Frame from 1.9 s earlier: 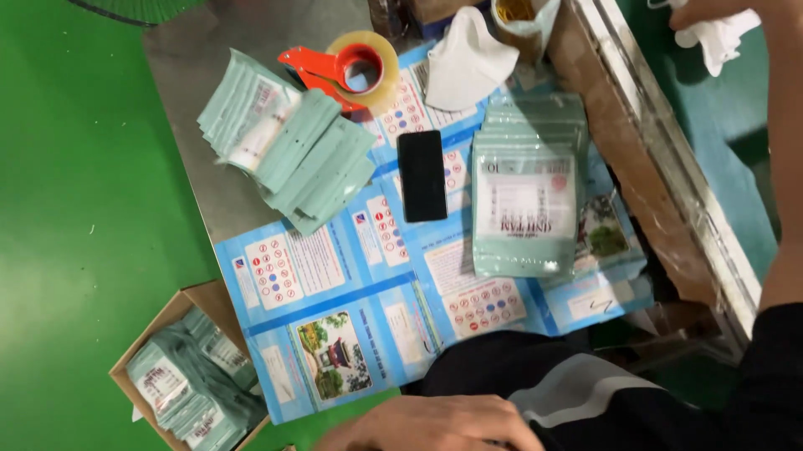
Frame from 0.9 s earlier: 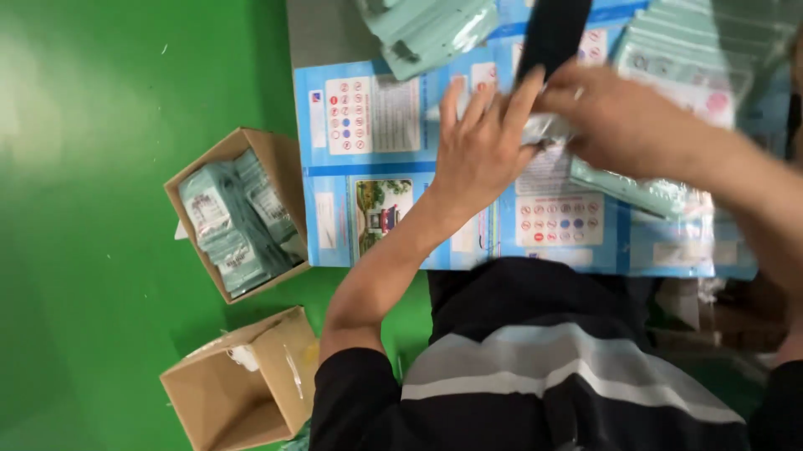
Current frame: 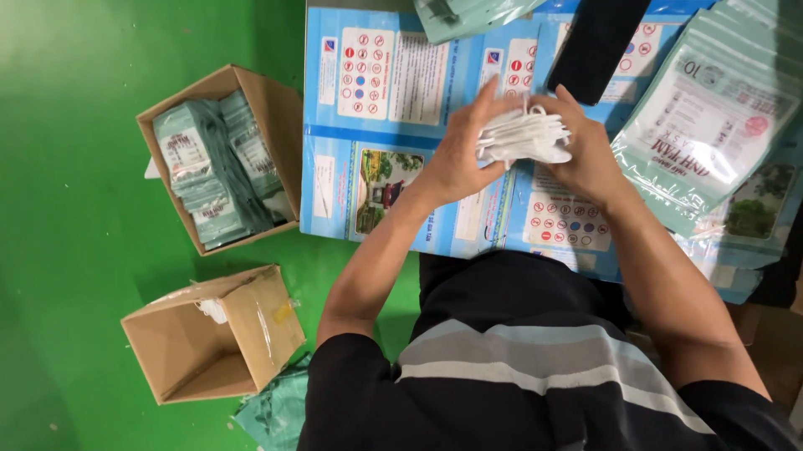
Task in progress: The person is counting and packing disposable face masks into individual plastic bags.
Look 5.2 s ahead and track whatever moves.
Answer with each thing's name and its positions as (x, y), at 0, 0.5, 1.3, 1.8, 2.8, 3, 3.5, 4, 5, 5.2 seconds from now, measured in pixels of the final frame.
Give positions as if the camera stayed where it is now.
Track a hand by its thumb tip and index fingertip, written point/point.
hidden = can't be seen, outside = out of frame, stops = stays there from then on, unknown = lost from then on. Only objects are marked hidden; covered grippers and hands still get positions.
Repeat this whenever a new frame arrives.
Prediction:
stack of white face masks: (522, 135) (506, 133) (530, 125) (478, 118) (630, 160) (643, 172) (614, 173) (669, 158) (661, 215) hidden
green printed plastic mask bag: (696, 132) (696, 132) (696, 132) (696, 132) (689, 100) (675, 97) (692, 85) (789, 77) (657, 184) (642, 182)
left hand: (511, 162)/(492, 83) (502, 157)/(455, 87) (506, 155)/(491, 125) (480, 127)/(440, 65) (585, 180)/(582, 132) (597, 177)/(597, 149) (613, 146)/(601, 132) (648, 124)/(640, 100) (612, 193)/(609, 176) (610, 206)/(617, 186)
right hand: (516, 165)/(532, 98) (519, 164)/(534, 103) (528, 153)/(557, 107) (626, 174)/(643, 148) (627, 179)/(640, 156) (641, 164)/(659, 146) (648, 153)/(661, 147) (731, 137)/(735, 91) (670, 195)/(727, 159) (668, 209)/(696, 172)

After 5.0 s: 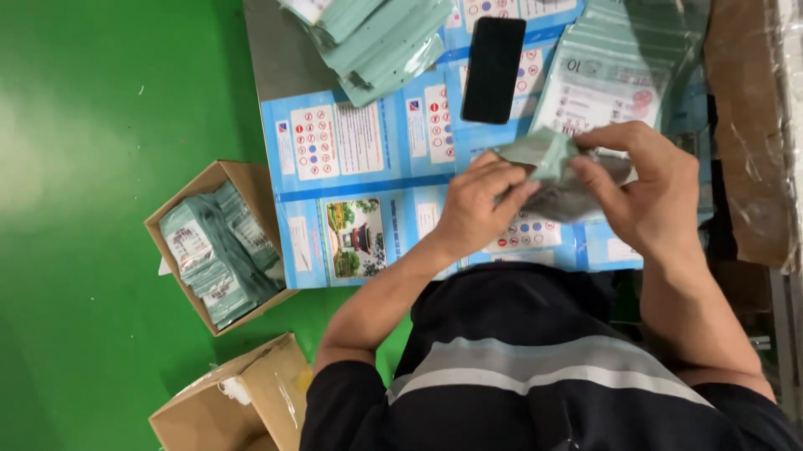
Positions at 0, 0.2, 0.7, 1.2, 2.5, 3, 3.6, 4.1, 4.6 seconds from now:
stack of white face masks: (571, 194) hidden hidden hidden outside hidden hidden hidden hidden
green printed plastic mask bag: (558, 169) (545, 170) (557, 206) (562, 212) outside outside outside outside hidden
stack of white face masks: hidden hidden hidden hidden hidden outside outside outside (507, 53)
left hand: (531, 186)/(523, 172) (532, 198)/(530, 179) (544, 204)/(538, 189) (536, 207)/(534, 192) (462, 117)/(446, 98) (427, 101)/(415, 84) (430, 104)/(424, 92) (430, 105)/(425, 89) (541, 125)/(521, 67)
right hand: (568, 176)/(595, 134) (572, 188)/(584, 152) (564, 198)/(567, 186) (575, 203)/(580, 191) outside unknown

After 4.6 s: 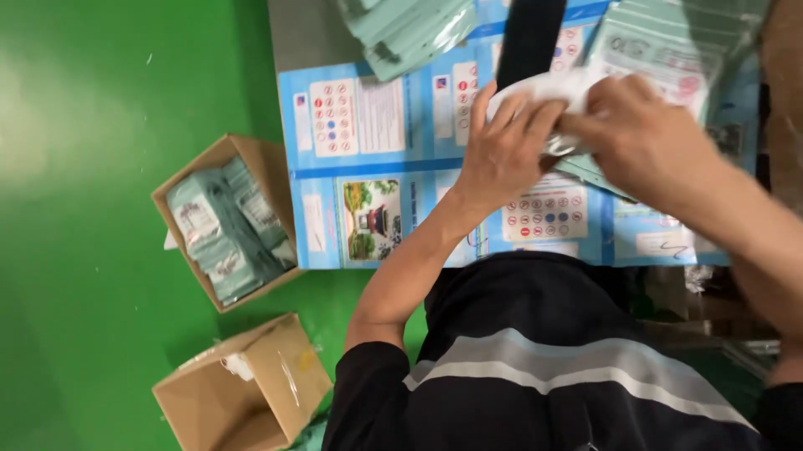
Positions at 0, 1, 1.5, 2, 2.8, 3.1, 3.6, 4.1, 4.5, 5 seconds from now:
stack of white face masks: (546, 98) (483, 153) (476, 137) (492, 139) (528, 139) (588, 143) (552, 172) (571, 140) (597, 112) (590, 163)
green printed plastic mask bag: (652, 73) (652, 73) (652, 73) (652, 73) (638, 98) (623, 77) (605, 74) (648, 62) (630, 83) (591, 157)
left hand: (566, 158)/(552, 101) (479, 181)/(450, 131) (473, 180)/(440, 127) (475, 170)/(457, 143) (488, 154)/(443, 97) (556, 147)/(550, 143) (537, 153)/(531, 146) (531, 165)/(529, 149) (500, 153)/(532, 148) (550, 174)/(545, 160)
right hand: (607, 142)/(570, 114) (494, 185)/(510, 100) (480, 200)/(501, 113) (472, 175)/(508, 118) (619, 163)/(624, 161) (600, 139)/(606, 131) (572, 158)/(584, 148) (599, 125)/(606, 91) (558, 166)/(565, 141) (591, 209)/(614, 181)

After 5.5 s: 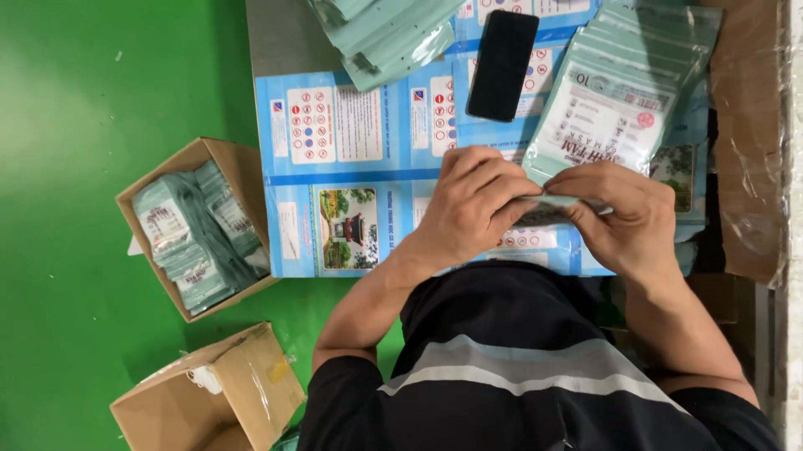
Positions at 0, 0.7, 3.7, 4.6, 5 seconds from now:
green printed plastic mask bag: (550, 207) (560, 198) outside hidden hidden
stack of white face masks: hidden hidden hidden (518, 128) (452, 145)
left hand: (536, 205)/(533, 186) (527, 195)/(537, 180) (452, 145)/(448, 141) (466, 150)/(459, 126) (454, 175)/(432, 120)
right hand: (554, 197)/(556, 187) (582, 193)/(584, 181) unknown

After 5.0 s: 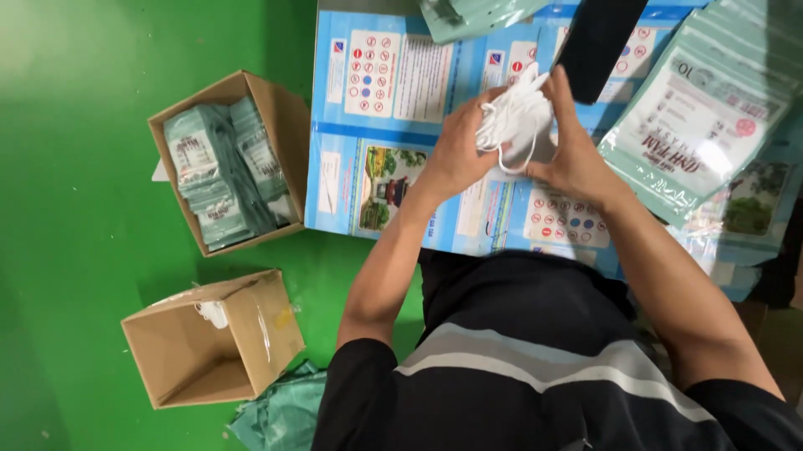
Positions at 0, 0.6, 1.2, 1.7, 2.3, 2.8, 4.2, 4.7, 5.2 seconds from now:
stack of white face masks: (517, 119) (515, 140) (505, 134) (496, 141) (503, 119) (534, 93) (609, 198) (585, 205) (607, 228)
green printed plastic mask bag: (690, 132) (690, 132) (690, 132) (690, 132) (690, 132) (690, 132) (673, 130) (672, 129) (651, 157)
left hand: (511, 151)/(502, 88) (498, 166)/(489, 113) (481, 152)/(467, 118) (493, 160)/(465, 103) (474, 142)/(458, 90) (502, 131)/(468, 56) (604, 178)/(602, 172) (579, 171)/(588, 150) (600, 204)/(606, 179)
right hand: (512, 173)/(562, 65) (506, 164)/(528, 89) (490, 178)/(545, 89) (488, 186)/(542, 85) (521, 166)/(551, 99) (572, 161)/(546, 105) (632, 194)/(645, 179) (639, 202)/(673, 179) (734, 175)/(687, 155)

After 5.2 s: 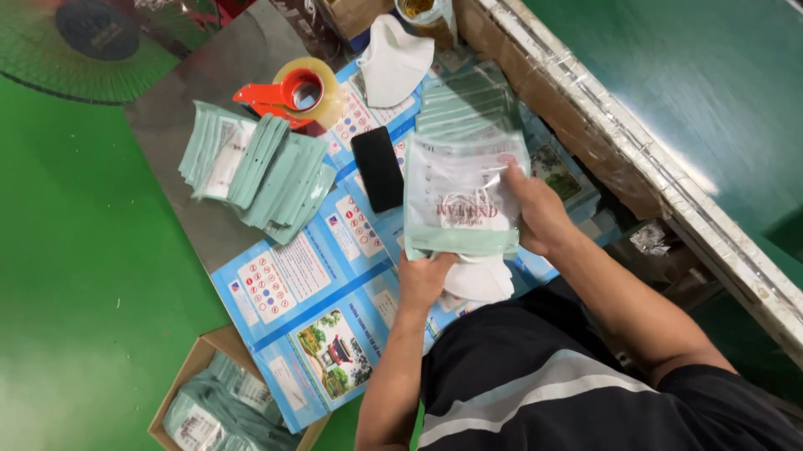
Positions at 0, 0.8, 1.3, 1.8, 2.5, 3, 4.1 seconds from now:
stack of white face masks: (474, 257) (470, 192) hidden hidden hidden hidden hidden
green printed plastic mask bag: (462, 194) (470, 184) (443, 237) (444, 256) (436, 262) (495, 232) (788, 184)
left hand: (455, 247)/(446, 229) (405, 223)/(420, 206) (444, 248)/(437, 241) (443, 261)/(436, 253) (443, 259)/(440, 252) (454, 250)/(449, 244) outside/(457, 417)
right hand: (506, 172)/(481, 177) (450, 242)/(450, 216) (461, 244)/(465, 210) (469, 260)/(465, 244) (473, 262)/(460, 245) (505, 240)/(488, 229) unknown

